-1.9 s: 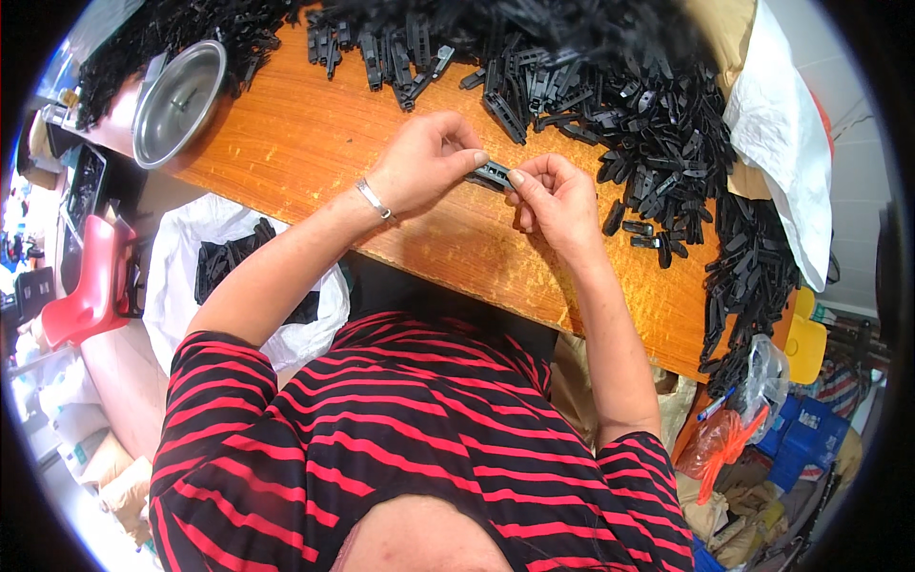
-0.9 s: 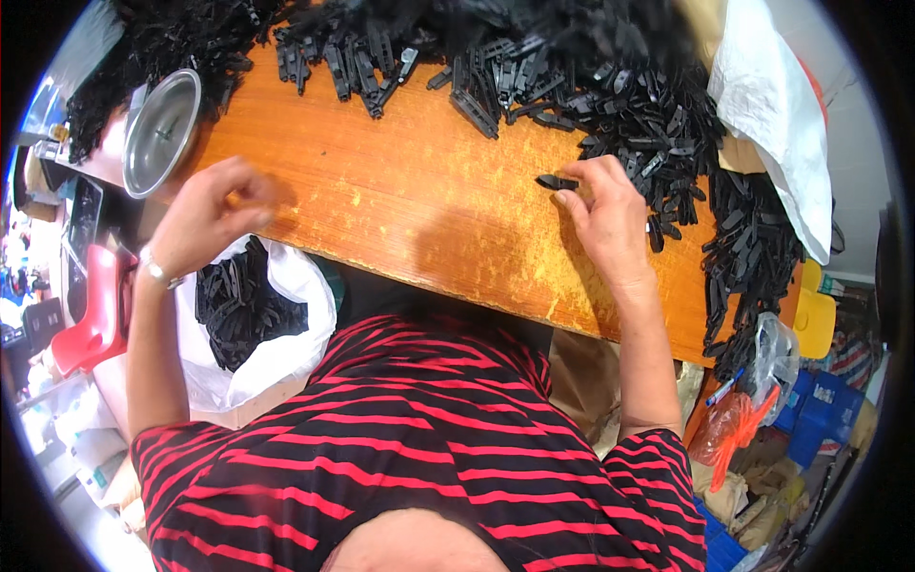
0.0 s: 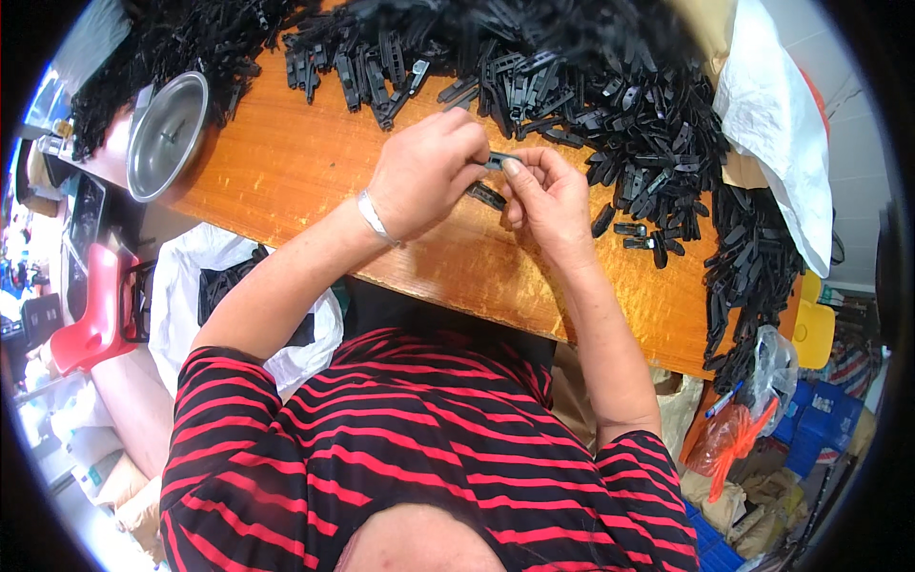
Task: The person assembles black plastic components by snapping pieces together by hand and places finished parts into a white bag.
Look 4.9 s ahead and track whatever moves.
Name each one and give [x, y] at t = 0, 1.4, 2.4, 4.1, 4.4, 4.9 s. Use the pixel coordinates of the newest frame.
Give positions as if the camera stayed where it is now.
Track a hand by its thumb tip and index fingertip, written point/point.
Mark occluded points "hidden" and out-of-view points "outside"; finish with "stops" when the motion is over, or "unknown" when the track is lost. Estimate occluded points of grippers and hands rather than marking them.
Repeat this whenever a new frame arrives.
short black plastic clip piece: [486, 194] [340, 277] hidden hidden hidden hidden
long black plastic clip piece: [497, 162] [335, 271] hidden hidden hidden hidden
long black plastic clip piece: hidden hidden [463, 123] [412, 281] hidden hidden
short black plastic clip piece: hidden hidden [483, 191] [417, 287] hidden hidden
left hand: [480, 169]/[474, 153] [331, 246]/[312, 240] [447, 133]/[438, 115] [403, 262]/[389, 250] [280, 200]/[278, 168] [396, 139]/[397, 84]
right hand: [508, 161]/[504, 162] [566, 226]/[571, 224] [481, 198]/[495, 176] [518, 238]/[535, 242] [650, 248]/[659, 226] [607, 225]/[610, 199]

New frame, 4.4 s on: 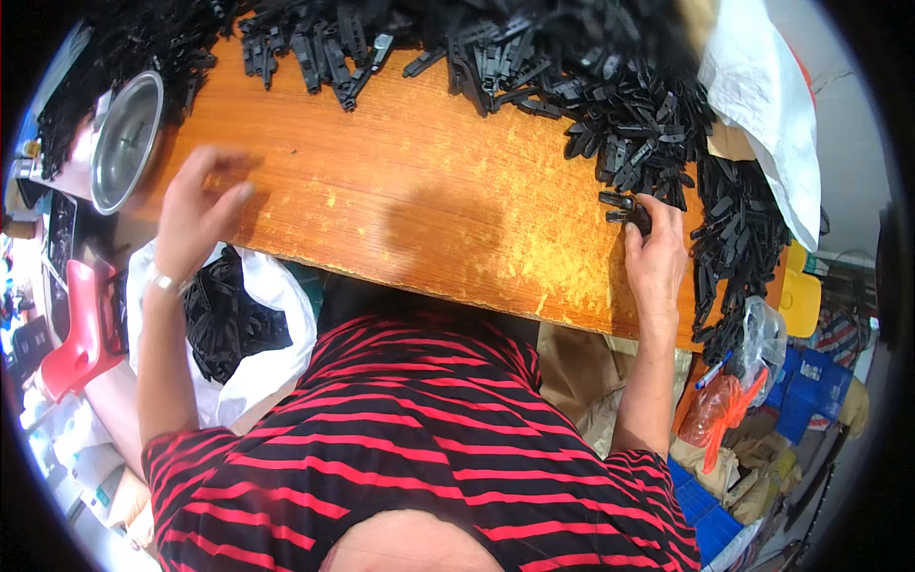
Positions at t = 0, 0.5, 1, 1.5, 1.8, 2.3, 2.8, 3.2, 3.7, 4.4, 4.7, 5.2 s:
long black plastic clip piece: hidden hidden [433, 154] [438, 147] [431, 148] [428, 154] [464, 202] [466, 207] [465, 210] [482, 205] [473, 218] [470, 217]
short black plastic clip piece: hidden hidden [543, 182] [524, 212] [500, 224] [464, 208] [462, 213] [465, 215] [463, 216] [462, 216] [474, 229] [468, 204]
left hand: [245, 193]/[241, 159] [364, 118]/[363, 60] [423, 179]/[449, 124] [423, 177]/[435, 143] [411, 173]/[419, 143] [412, 176]/[405, 159] [453, 189]/[450, 184] [450, 197]/[438, 194] [444, 198]/[437, 186] [439, 205]/[446, 187] [450, 233]/[447, 222] [453, 220]/[439, 213]
right hand: [637, 224]/[647, 201] [592, 200]/[595, 173] [558, 193]/[559, 176] [514, 218]/[534, 193] [526, 218]/[527, 199] [475, 226]/[480, 204] [485, 198]/[487, 195] [476, 203]/[489, 214] [485, 208]/[493, 218] [509, 203]/[517, 213] [488, 216]/[500, 220] [485, 214]/[499, 211]

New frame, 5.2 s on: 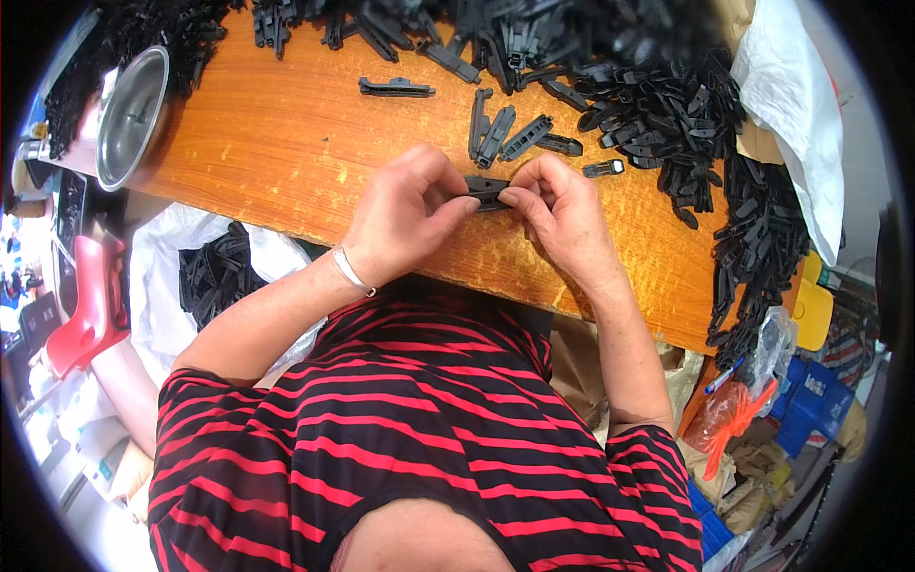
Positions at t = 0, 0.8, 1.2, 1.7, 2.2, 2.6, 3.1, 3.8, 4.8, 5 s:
long black plastic clip piece: [488, 200] [481, 227] [491, 201] [485, 198] [468, 214] hidden hidden hidden hidden hidden
short black plastic clip piece: [486, 186] [484, 201] [488, 208] [483, 205] [468, 216] hidden hidden hidden hidden hidden
long black plastic clip piece: [478, 122] [478, 122] [478, 122] [478, 122] [478, 122] [478, 122] [474, 142] [494, 193] [482, 200] [324, 257]
short black plastic clip piece: [562, 144] [562, 144] [562, 144] [562, 144] [562, 144] [554, 142] [549, 181] [481, 212] [482, 204] [327, 261]
left hand: [469, 202]/[454, 194] [459, 185]/[470, 172] [466, 192]/[465, 178] [468, 190]/[456, 181] [447, 200]/[432, 197] [239, 227]/[238, 204] [463, 130]/[460, 116] [482, 191]/[472, 182] [474, 184]/[447, 183] [303, 244]/[273, 232]
right hand: [503, 197]/[518, 195] [505, 222]/[518, 222] [508, 202]/[517, 208] [498, 198]/[511, 209] [483, 217]/[506, 220] [561, 149]/[573, 146] [552, 191]/[552, 175] [501, 194]/[504, 182] [491, 202]/[515, 202] [530, 219]/[542, 224]

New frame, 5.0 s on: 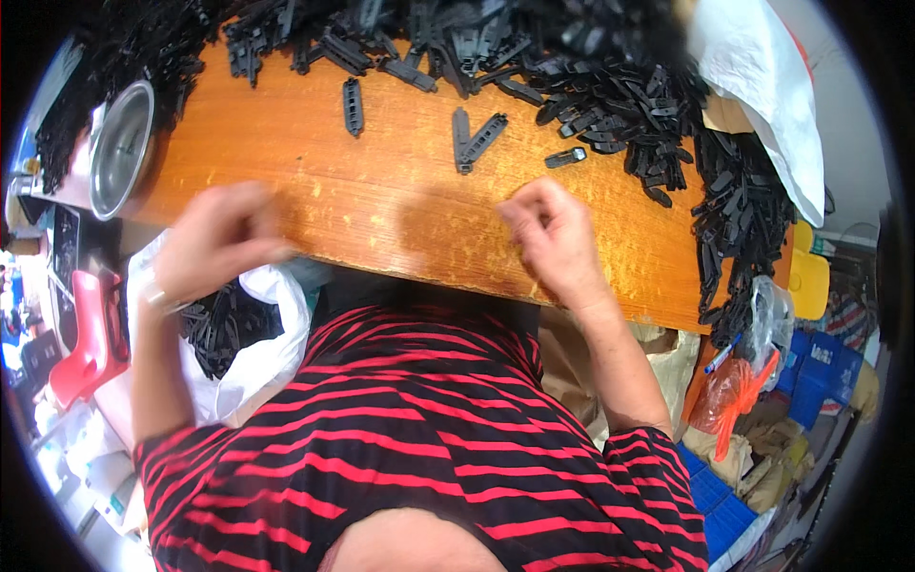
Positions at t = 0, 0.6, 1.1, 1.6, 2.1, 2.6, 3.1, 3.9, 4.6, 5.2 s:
long black plastic clip piece: [483, 137] [497, 120] [449, 113] [482, 164] [466, 189] [469, 193] [444, 200] hidden hidden hidden
short black plastic clip piece: [566, 157] [544, 172] [465, 193] [471, 195] [465, 198] [468, 198] [450, 206] hidden hidden hidden
long black plastic clip piece: [462, 139] [462, 139] [462, 139] [462, 139] [462, 139] [462, 139] [462, 139] [462, 139] [447, 165] [457, 205]
short black plastic clip piece: hidden hidden hidden hidden hidden hidden hidden [543, 121] [448, 197] [459, 212]
left hand: [283, 256]/[256, 247] [495, 126]/[475, 112] [462, 102]/[444, 109] [470, 155]/[461, 156] [449, 180]/[435, 180] [452, 180]/[435, 178] [444, 201]/[436, 187] [393, 164]/[405, 133] [426, 173]/[420, 167] [439, 202]/[432, 194]
right hand: [498, 214]/[511, 218] [533, 176]/[542, 171] [498, 219]/[489, 214] [496, 181]/[499, 176] [479, 191]/[492, 198] [479, 193]/[499, 203] [466, 203]/[485, 207] [524, 130]/[533, 110] [470, 202]/[480, 174] [476, 207]/[481, 208]

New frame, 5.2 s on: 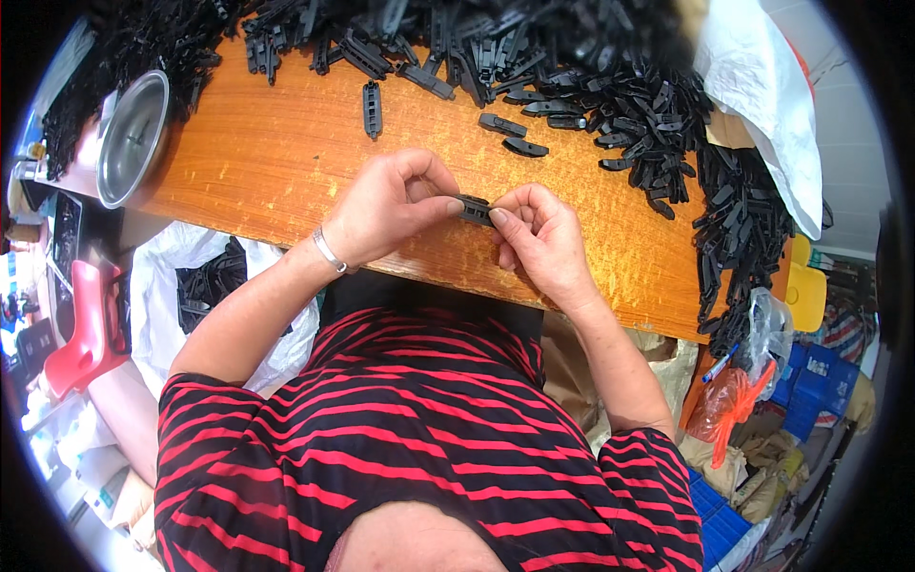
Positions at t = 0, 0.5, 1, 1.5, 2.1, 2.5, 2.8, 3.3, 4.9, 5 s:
long black plastic clip piece: [475, 210] [473, 202] [287, 256] hidden hidden hidden hidden hidden hidden hidden
long black plastic clip piece: [372, 110] [372, 110] [372, 110] [366, 108] [442, 167] [439, 189] [433, 192] [259, 267] hidden hidden
short black plastic clip piece: [473, 217] [472, 212] [289, 263] hidden hidden hidden hidden hidden hidden hidden
short black plastic clip piece: [525, 147] [525, 147] [525, 147] [435, 197] [436, 196] [442, 197] [437, 197] [271, 272] hidden hidden
short black plastic clip piece: [502, 126] [502, 126] [502, 126] [502, 126] [502, 126] [502, 126] [502, 126] [502, 126] [460, 185] [460, 185]
long black plastic clip piece: [427, 82] [427, 82] [427, 82] [427, 82] [427, 82] [427, 82] [427, 82] [427, 82] [460, 177] [460, 177]
left hand: [454, 206]/[447, 198] [454, 199]/[437, 197] [257, 260]/[242, 249] [361, 118]/[384, 104] [433, 171]/[430, 149] [430, 181]/[420, 179] [425, 180]/[412, 181] [243, 261]/[226, 254] [446, 166]/[434, 169] [445, 166]/[432, 169]
right hand: [490, 213]/[494, 215] [486, 203]/[498, 211] [511, 191]/[520, 186] [452, 195]/[457, 191] [466, 158]/[471, 163] [457, 184]/[470, 190] [452, 190]/[471, 190] [464, 193]/[478, 191] [470, 170]/[481, 181] [468, 171]/[480, 181]

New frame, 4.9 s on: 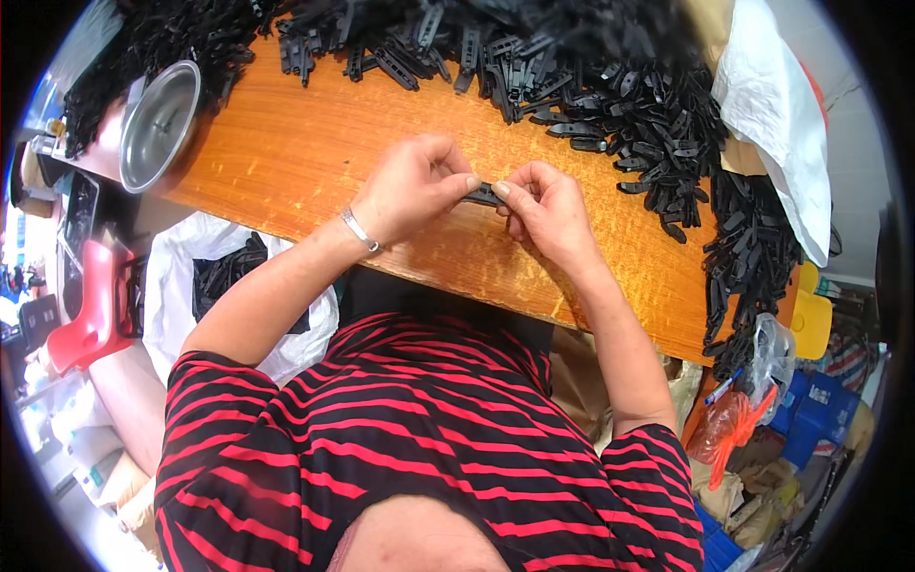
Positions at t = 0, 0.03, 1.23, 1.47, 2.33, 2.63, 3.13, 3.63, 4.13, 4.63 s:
short black plastic clip piece: hidden hidden [537, 148] [528, 175] [493, 191] [497, 191] [497, 191] [497, 194] [411, 237] hidden
long black plastic clip piece: hidden hidden hidden [503, 124] [487, 148] [489, 156] [504, 181] [497, 187] [405, 231] hidden
short black plastic clip piece: hidden hidden hidden [597, 172] [587, 177] [587, 177] [587, 177] [587, 177] [587, 177] [524, 145]
left hand: [471, 180]/[460, 182] [471, 180]/[458, 182] [487, 103]/[503, 82] [476, 119]/[484, 106] [463, 154]/[468, 138] [463, 164]/[472, 143] [494, 177]/[487, 170] [486, 176]/[471, 177] [381, 214]/[365, 212] [381, 161]/[374, 136]
right hand: [494, 185]/[503, 196] [492, 186]/[503, 196] [534, 158]/[546, 147] [516, 179]/[527, 158] [505, 179]/[517, 182] [518, 168]/[528, 167] [526, 173]/[522, 181] [509, 183]/[519, 194] [506, 202]/[515, 205] [539, 151]/[531, 136]

